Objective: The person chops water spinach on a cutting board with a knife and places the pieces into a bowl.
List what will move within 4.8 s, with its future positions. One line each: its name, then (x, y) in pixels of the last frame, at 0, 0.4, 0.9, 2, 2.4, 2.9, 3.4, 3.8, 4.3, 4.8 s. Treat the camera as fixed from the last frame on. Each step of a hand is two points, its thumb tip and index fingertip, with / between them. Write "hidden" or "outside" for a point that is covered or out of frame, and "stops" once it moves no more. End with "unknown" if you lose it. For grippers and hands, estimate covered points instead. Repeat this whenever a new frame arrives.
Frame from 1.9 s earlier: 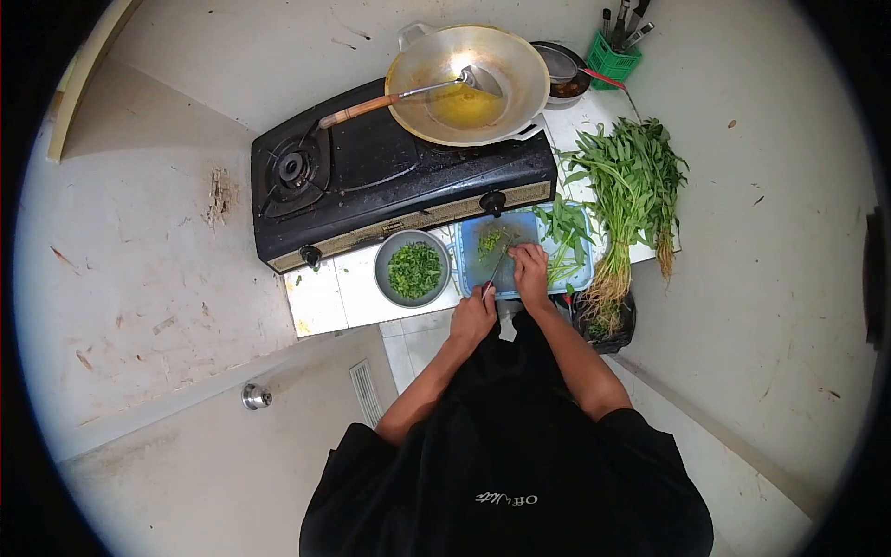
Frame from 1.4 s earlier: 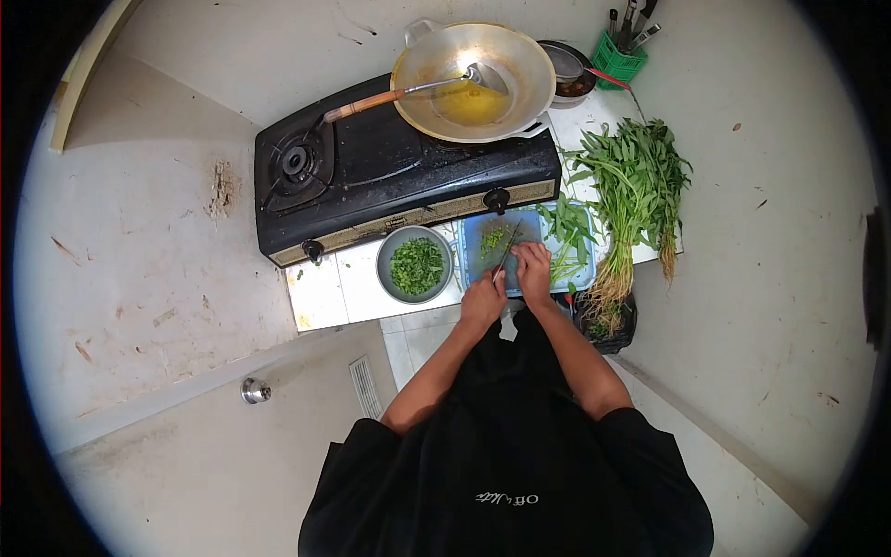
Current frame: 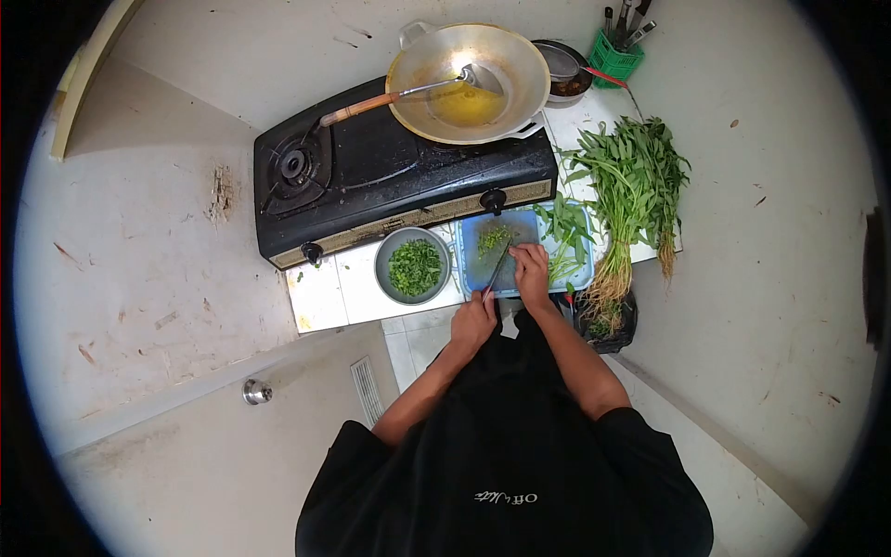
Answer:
left hand: (491, 291)/(478, 294) (494, 280)/(483, 286) (500, 275)/(489, 280) (502, 274)/(493, 279) (492, 293)/(480, 294) (498, 281)/(491, 286) (500, 283)/(491, 286) (499, 284)/(489, 287) (493, 293)/(480, 299) (498, 284)/(489, 286)

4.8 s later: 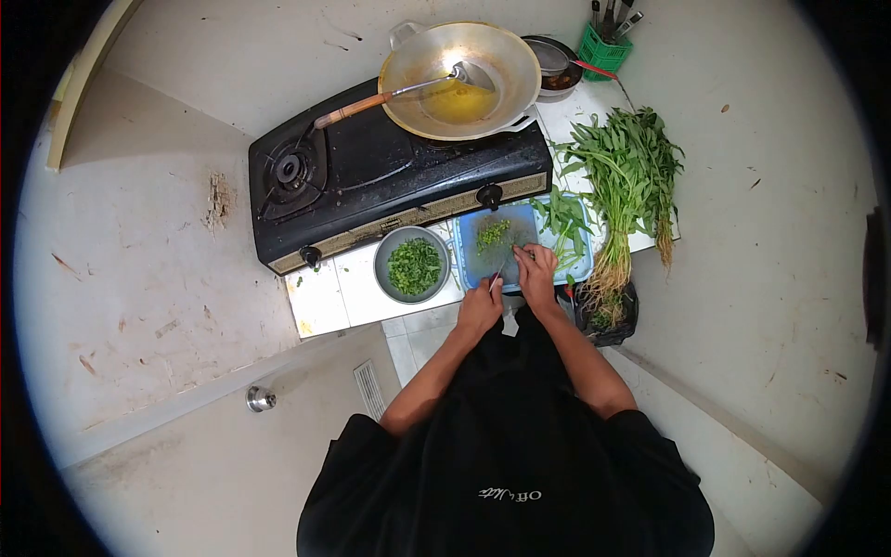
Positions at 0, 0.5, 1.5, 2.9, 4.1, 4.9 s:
right hand: (519, 256)/(515, 243) (523, 256)/(516, 244) (516, 250)/(512, 243) (530, 255)/(524, 247) (574, 246)/(568, 240) (559, 253)/(557, 244)

